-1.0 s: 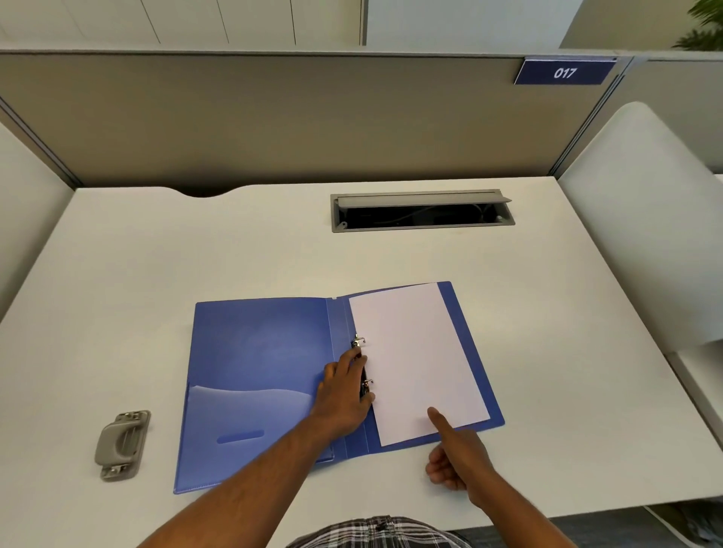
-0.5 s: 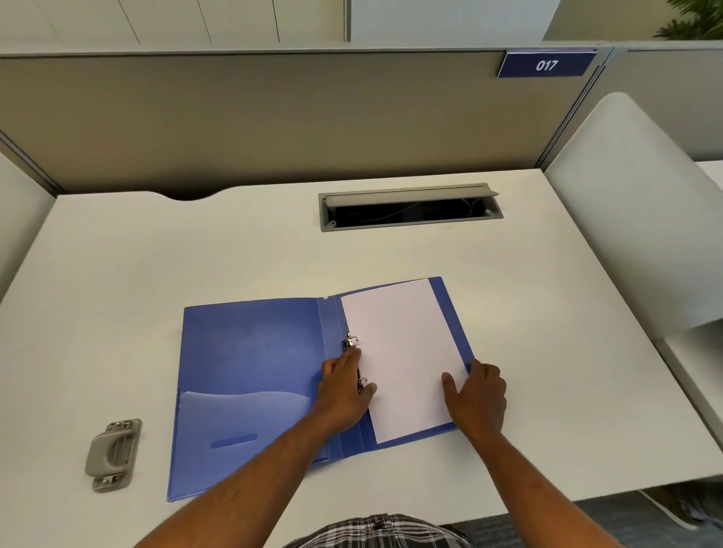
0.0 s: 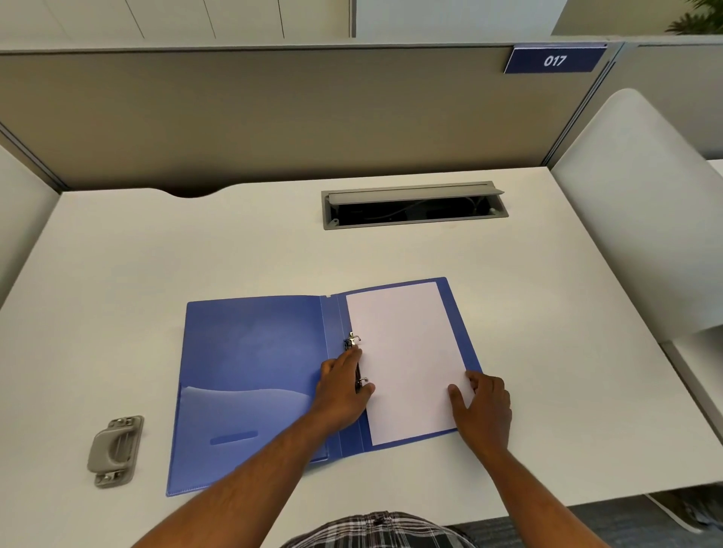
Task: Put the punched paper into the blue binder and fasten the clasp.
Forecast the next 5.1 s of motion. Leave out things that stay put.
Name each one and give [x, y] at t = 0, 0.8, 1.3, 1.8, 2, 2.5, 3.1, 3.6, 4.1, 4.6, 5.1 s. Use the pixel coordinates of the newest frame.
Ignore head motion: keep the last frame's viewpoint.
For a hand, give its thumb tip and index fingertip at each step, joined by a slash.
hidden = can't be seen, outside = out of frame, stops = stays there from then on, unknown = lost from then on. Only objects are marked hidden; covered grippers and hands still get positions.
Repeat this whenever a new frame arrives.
blue ring binder: [337, 376] [337, 376] [337, 374] [337, 374] [337, 374] [338, 376] [339, 376] [340, 377] [336, 377] [350, 371] [405, 357]
left hand: [372, 380]/[357, 347] [345, 351]/[343, 336] [354, 348]/[353, 336] [350, 375]/[358, 330] [345, 371]/[359, 326] [341, 374]/[359, 327] [288, 362]/[286, 333] [187, 373]/[173, 359] [180, 337]/[187, 332] [307, 335]/[310, 325] [357, 367]/[328, 356]
right hand: [452, 388]/[470, 379] [356, 408]/[360, 387] [361, 382]/[372, 369] [367, 391]/[368, 363] [370, 387]/[370, 359] [371, 384]/[370, 354] [380, 379]/[389, 361] [448, 367]/[474, 359] [447, 367]/[475, 364] [443, 368]/[468, 366] [491, 358]/[473, 379]

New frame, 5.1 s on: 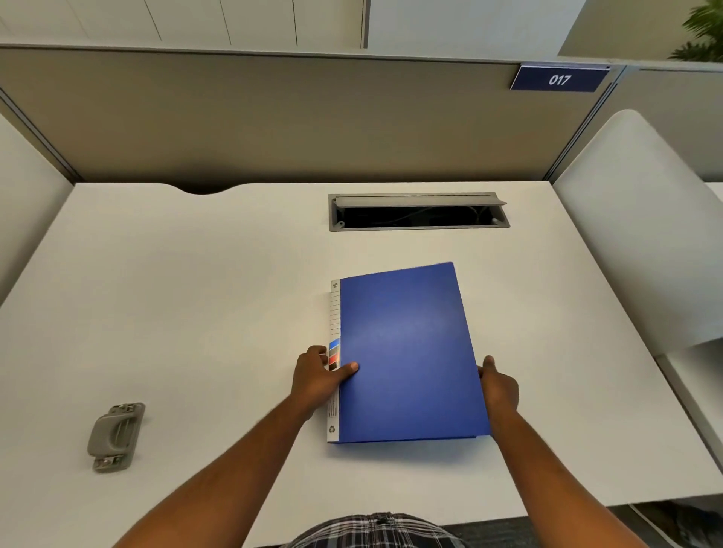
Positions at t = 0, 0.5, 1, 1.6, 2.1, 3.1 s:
blue ring binder: [404, 357] [400, 362] [392, 360] [340, 348] [266, 313] [211, 244]
left hand: [357, 364]/[329, 353] [365, 363]/[339, 362] [357, 362]/[334, 357] [300, 352]/[289, 346] [221, 314]/[204, 309] [174, 243]/[162, 249]
right hand: [488, 362]/[470, 381] [464, 360]/[462, 383] [445, 362]/[445, 370] [378, 340]/[388, 347] [308, 303]/[315, 305] [248, 236]/[260, 245]

